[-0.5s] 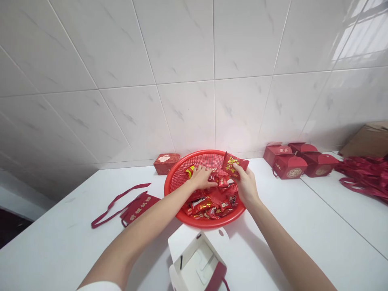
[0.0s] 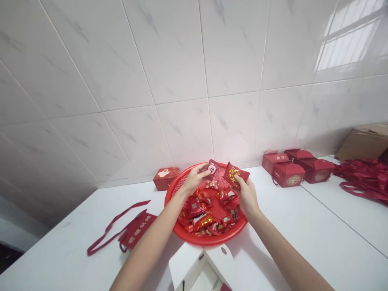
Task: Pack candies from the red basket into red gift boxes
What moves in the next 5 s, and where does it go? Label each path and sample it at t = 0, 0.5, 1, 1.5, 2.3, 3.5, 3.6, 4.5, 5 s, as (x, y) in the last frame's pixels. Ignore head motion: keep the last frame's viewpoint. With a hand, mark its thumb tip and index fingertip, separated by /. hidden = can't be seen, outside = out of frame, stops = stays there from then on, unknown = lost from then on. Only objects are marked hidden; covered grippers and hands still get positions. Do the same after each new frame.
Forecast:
red candy with round white emblem: (212, 168) (221, 177) (223, 181) (222, 182) (224, 182) (222, 178) stops
left hand: (213, 170)/(214, 164) (220, 180)/(219, 170) (220, 180)/(221, 175) (219, 180)/(220, 175) (222, 182)/(221, 172) (220, 177)/(221, 172) (219, 177)/(221, 173) (222, 182)/(221, 171) (221, 181)/(221, 173)
right hand: (233, 173)/(233, 173) (228, 171)/(225, 169) (228, 171)/(227, 173) stops

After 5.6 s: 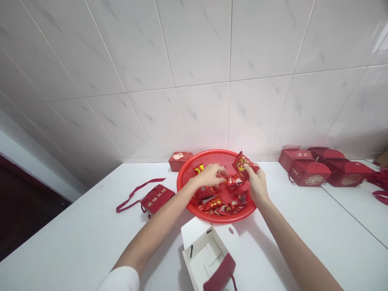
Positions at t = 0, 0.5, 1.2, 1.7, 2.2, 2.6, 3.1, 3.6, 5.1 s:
red candy packets with gold print: (244, 166) (242, 168) (241, 167) (241, 169) (237, 168) (235, 171) (235, 169) stops
left hand: (224, 181)/(229, 179) (224, 217)/(224, 209) (220, 192)/(224, 193) (221, 199)/(230, 193) (225, 175)/(223, 164) (222, 171)/(220, 160) (223, 172)/(221, 161) (220, 173)/(222, 162) (209, 176)/(214, 177)
right hand: (243, 162)/(244, 164) (240, 165)/(240, 166) (239, 165)/(239, 168) (239, 165)/(239, 167) (235, 167)/(236, 167) (228, 173)/(231, 167) (229, 176)/(234, 166) (232, 171)/(237, 165) (234, 170)/(239, 165)

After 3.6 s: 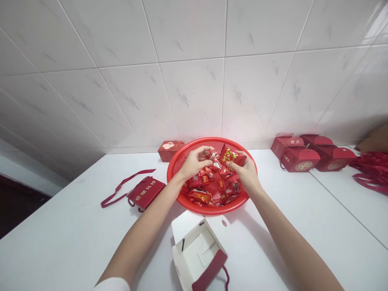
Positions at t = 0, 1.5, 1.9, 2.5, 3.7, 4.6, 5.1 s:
red candy packets with gold print: (230, 156) (231, 156) (231, 157) (231, 158) (233, 155) (234, 154) (237, 152)
left hand: (213, 163)/(215, 151) (202, 166)/(207, 167) (196, 187)/(206, 187) (192, 192)/(198, 188) (209, 161)/(212, 165) unknown
right hand: (226, 161)/(231, 154) (228, 160)/(233, 154) (227, 160)/(232, 154) (227, 160)/(232, 154) (229, 159)/(233, 154) (229, 158)/(234, 152) (237, 153)/(239, 151)

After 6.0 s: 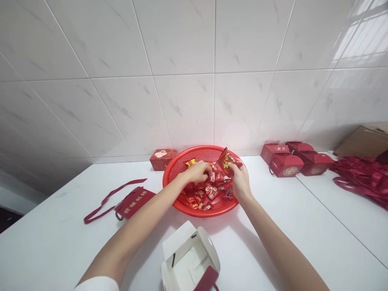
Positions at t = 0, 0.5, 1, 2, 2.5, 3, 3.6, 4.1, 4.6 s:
small red and orange candy: hidden hidden hidden hidden hidden hidden (206, 170) (211, 162) (204, 156)
left hand: (204, 177)/(211, 180) (219, 201)/(227, 183) (220, 196)/(216, 190) (211, 184)/(214, 181) (202, 205)/(207, 201) (209, 214)/(212, 203) (207, 182)/(210, 176) (215, 171)/(213, 161) (210, 162)/(208, 153)
right hand: (228, 162)/(229, 160) (228, 162)/(230, 160) (227, 162)/(230, 162) (228, 162)/(229, 161) (228, 162)/(229, 161) (227, 162)/(229, 161) (226, 162)/(228, 161) (220, 163)/(224, 161) (220, 162)/(223, 161)

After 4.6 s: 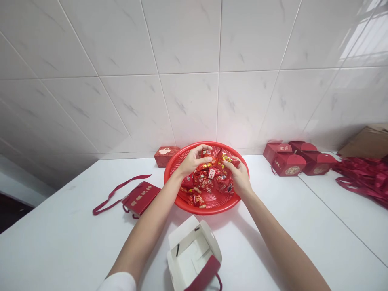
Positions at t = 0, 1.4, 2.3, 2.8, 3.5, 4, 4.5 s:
red candy packets with gold print: (226, 160) (214, 177) (201, 237) hidden hidden hidden hidden
red gift box with white interior and cord handle: (195, 255) (204, 233) (204, 243) (205, 241) (203, 245) (224, 245) (236, 238)
small red and orange candy: (207, 153) (199, 234) hidden hidden hidden hidden hidden
left hand: (214, 159)/(211, 151) (195, 209)/(204, 207) (190, 239)/(204, 211) (188, 254)/(200, 241) (199, 249)/(208, 225) (231, 248)/(224, 218) (233, 225)/(234, 209)
right hand: (223, 159)/(226, 158) (215, 173)/(214, 169) unknown

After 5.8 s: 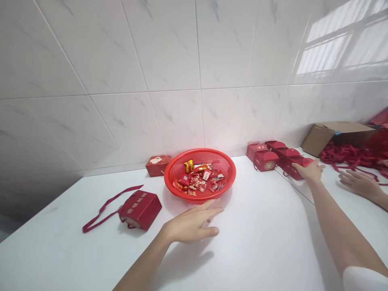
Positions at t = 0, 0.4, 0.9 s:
left hand: (220, 233)/(224, 210) (189, 197)/(195, 186) (139, 201)/(137, 191)
right hand: (292, 160)/(313, 158) (249, 187)/(248, 185) (204, 284)/(197, 290)

